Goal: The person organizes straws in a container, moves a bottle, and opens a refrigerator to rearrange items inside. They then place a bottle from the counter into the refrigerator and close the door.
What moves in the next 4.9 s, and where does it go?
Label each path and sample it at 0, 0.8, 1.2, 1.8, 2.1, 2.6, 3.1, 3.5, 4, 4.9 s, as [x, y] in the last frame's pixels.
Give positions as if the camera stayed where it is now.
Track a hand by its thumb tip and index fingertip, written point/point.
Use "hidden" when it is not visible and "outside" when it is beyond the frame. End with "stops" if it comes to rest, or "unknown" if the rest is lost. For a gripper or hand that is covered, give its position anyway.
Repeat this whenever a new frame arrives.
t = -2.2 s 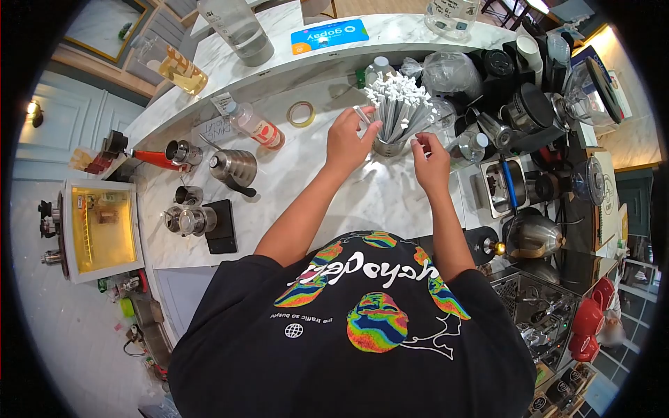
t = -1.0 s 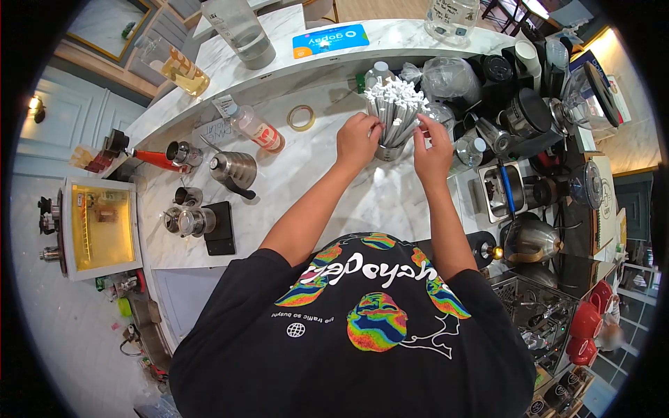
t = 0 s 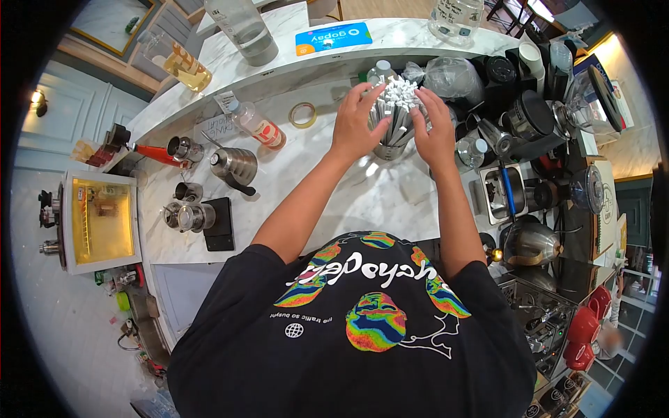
bunch of paper-wrapped straws: [397, 104] [396, 108] [395, 113] [395, 118] [394, 122] [394, 123] [434, 63] outside hidden outside
perforated metal straw holder: [390, 149] [390, 149] [390, 149] [390, 149] [390, 149] [385, 167] [389, 138] [501, 4] outside [500, 13]
left hand: [388, 117]/[384, 91] [385, 120]/[379, 118] [389, 139]/[382, 115] [369, 124]/[358, 103] [335, 173]/[323, 158] [328, 195]/[315, 180] [330, 207]/[319, 191] [329, 206]/[318, 191] [330, 205]/[319, 190] [330, 202]/[321, 186]
right hand: [414, 110]/[416, 95] [414, 121]/[413, 116] [416, 136]/[410, 118] [420, 131]/[428, 108] [409, 166]/[418, 154] [389, 168]/[398, 163] [407, 142]/[420, 133] [507, 25]/[520, 26] outside [503, 15]/[510, 17]

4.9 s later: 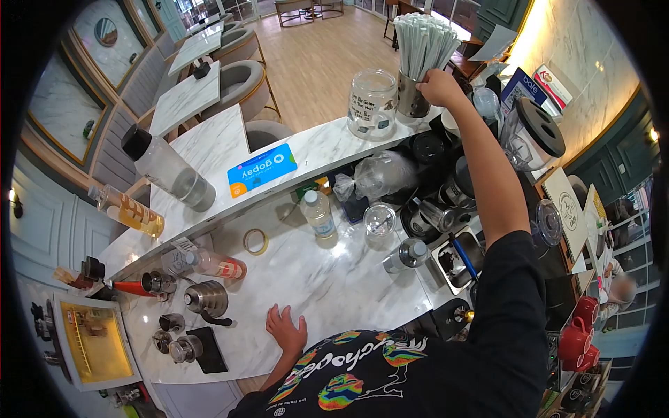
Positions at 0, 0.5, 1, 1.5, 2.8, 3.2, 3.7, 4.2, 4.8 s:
bunch of paper-wrapped straws: [424, 45] [426, 60] [427, 60] [437, 64] stops
perforated metal straw holder: [412, 96] [411, 110] [413, 108] [425, 107] stops
glass tip jar with lettering: [373, 104] [373, 104] [373, 104] [373, 104] [377, 104] [383, 102] stops
right hand: [418, 85]/[426, 83] [420, 100]/[428, 99] [428, 90]/[437, 89] [366, 163]/[378, 150] [370, 102]/[372, 79] [376, 101]/[378, 78] [380, 102]/[382, 79] [350, 152]/[360, 113] [306, 217]/[319, 185]

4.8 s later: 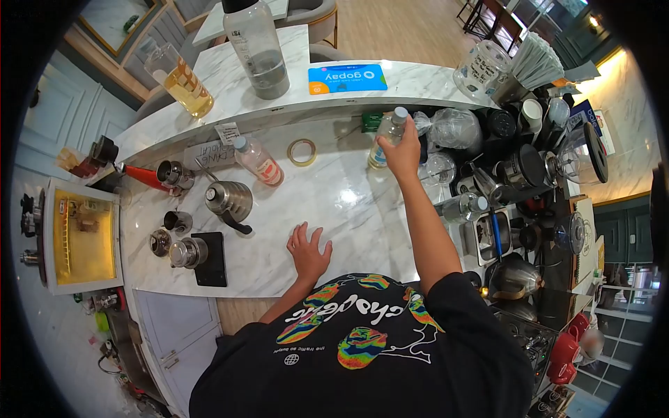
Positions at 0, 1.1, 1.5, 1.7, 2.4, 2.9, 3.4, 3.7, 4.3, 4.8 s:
clear blue-label bottle of pale yellow liquid: [387, 139] [396, 166] [401, 168] [400, 169] [400, 169] [399, 165] [394, 169] [364, 205] [239, 324] [181, 339]
roll of tape: [302, 153] [326, 139] [340, 127] [341, 128] [342, 132] [345, 125] stops
left hand: [329, 244]/[320, 230] [332, 153]/[331, 146] [363, 137]/[357, 124] [371, 130]/[360, 114] [380, 122]/[366, 105] [348, 185]/[337, 169] [326, 245]/[317, 232] [312, 286]/[304, 277] [254, 339]/[244, 335] [220, 361]/[217, 357]
right hand: [380, 139]/[404, 113] [386, 170]/[410, 143] [387, 172]/[410, 144] [386, 174]/[409, 145] [386, 174]/[409, 143] [386, 171]/[411, 145] [385, 173]/[410, 148] [356, 214]/[377, 185] [236, 342]/[226, 313] [178, 354]/[165, 326]

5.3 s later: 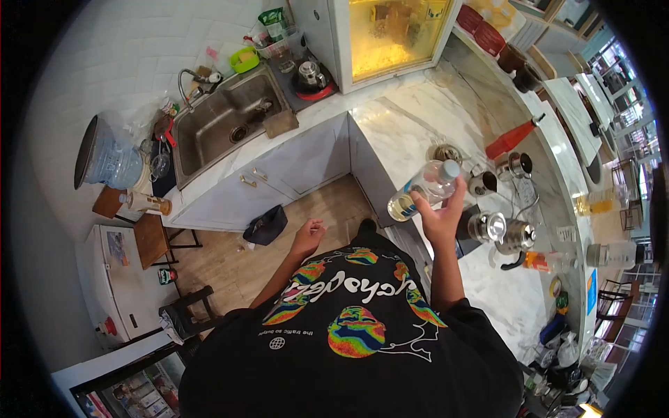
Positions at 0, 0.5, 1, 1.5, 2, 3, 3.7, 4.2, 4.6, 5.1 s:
clear blue-label bottle of pale yellow liquid: [423, 189] [411, 117] [402, 77] [408, 89] [417, 106] [377, 47] [385, 11] [385, 19] stops
mini fridge glass door: [397, 37] [397, 37] [400, 27] [422, 31] [446, 66] [461, 64] stops
left hand: [325, 228]/[320, 221] [321, 116]/[315, 112] [352, 30]/[331, 23] [383, 60]/[360, 48] [394, 84]/[396, 77] [318, 83]/[318, 77] [288, 98]/[286, 95] [293, 101]/[291, 99] [286, 101]/[284, 100] [288, 102]/[286, 101]
right hand: [414, 196]/[449, 168] [405, 137]/[425, 112] [400, 102]/[428, 84] [405, 114]/[437, 100] [410, 129]/[444, 121] [372, 62]/[409, 57] [375, 15]/[402, 16] [380, 32]/[405, 22] [376, 25]/[401, 23] [377, 32]/[399, 28]

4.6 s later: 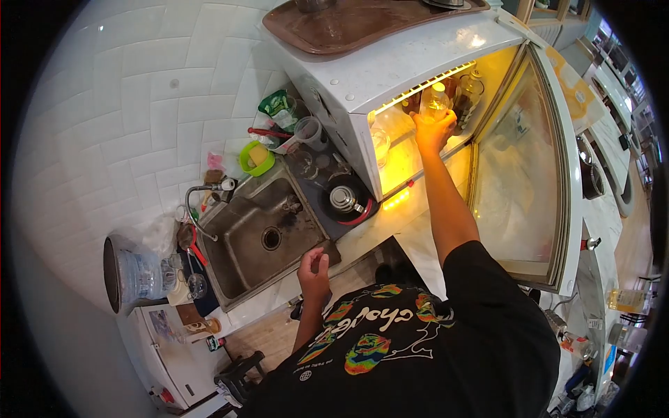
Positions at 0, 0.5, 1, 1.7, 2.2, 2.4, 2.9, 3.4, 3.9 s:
clear blue-label bottle of pale yellow liquid: [434, 106] [430, 104] [419, 103] [423, 108] [423, 108] [423, 108] [423, 108] hidden hidden
mini fridge glass door: [522, 172] [522, 172] [522, 172] [522, 172] [522, 172] [523, 190] [498, 161] [462, 130] [455, 127]
left hand: [324, 256]/[321, 250] [327, 256]/[323, 249] [325, 257]/[321, 251] [330, 254]/[327, 248] [377, 235]/[376, 227] [385, 237]/[384, 229] [353, 244]/[352, 237] [339, 250]/[337, 244] [333, 259]/[332, 254]
right hand: [415, 115]/[448, 110] [415, 119]/[441, 109] [407, 111]/[431, 103] [414, 181]/[431, 172] [472, 294]/[485, 286] [504, 283]/[533, 279] [455, 256]/[483, 245] [394, 207]/[417, 178] [381, 189]/[401, 161]

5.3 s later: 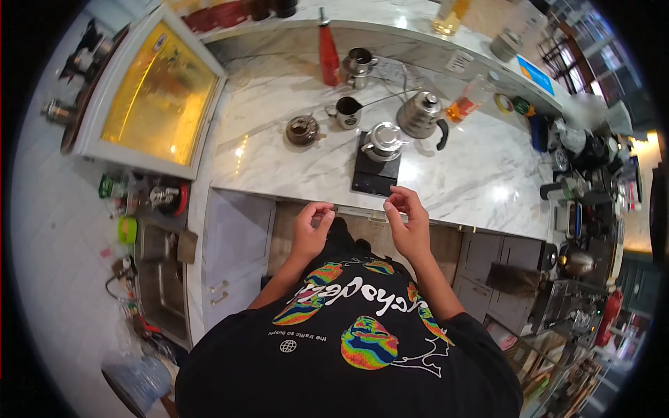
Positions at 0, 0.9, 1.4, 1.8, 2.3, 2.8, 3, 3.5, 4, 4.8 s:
red-label bottle of amber syrup: [469, 100] [469, 100] [475, 104] [495, 144] [443, 175] [298, 216] [265, 217] [209, 191] [211, 163] [215, 155]
left hand: [330, 214]/[330, 207] [386, 158]/[384, 149] [445, 176]/[443, 168] [443, 181]/[437, 175] [381, 208]/[382, 199] [274, 257]/[273, 243] [253, 256]/[251, 243] [212, 229]/[213, 221] [170, 187]/[160, 185] [146, 162]/[137, 164]
right hand: [387, 205]/[391, 190] [502, 103]/[510, 100] [493, 88]/[494, 85] [531, 119]/[521, 115] [502, 137]/[475, 129] [301, 180]/[286, 173] [248, 187]/[241, 179] [179, 170]/[178, 159] [187, 151]/[186, 134] [190, 150]/[192, 132]

